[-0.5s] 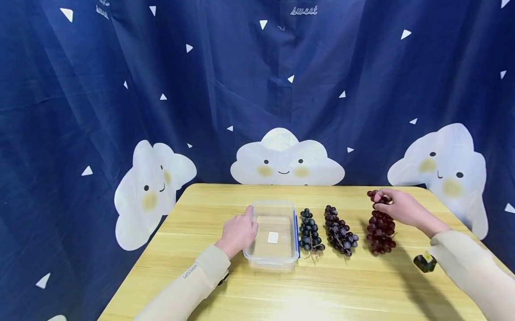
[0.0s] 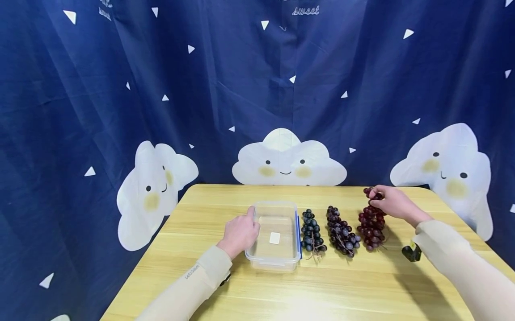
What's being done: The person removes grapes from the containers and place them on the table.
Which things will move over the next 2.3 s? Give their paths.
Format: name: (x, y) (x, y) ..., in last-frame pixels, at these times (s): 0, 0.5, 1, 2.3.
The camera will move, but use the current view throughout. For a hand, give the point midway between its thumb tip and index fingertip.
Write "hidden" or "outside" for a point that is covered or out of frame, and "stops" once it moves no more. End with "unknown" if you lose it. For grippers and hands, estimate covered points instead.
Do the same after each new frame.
right hand: (370, 201) (361, 200) (354, 201) (357, 216)

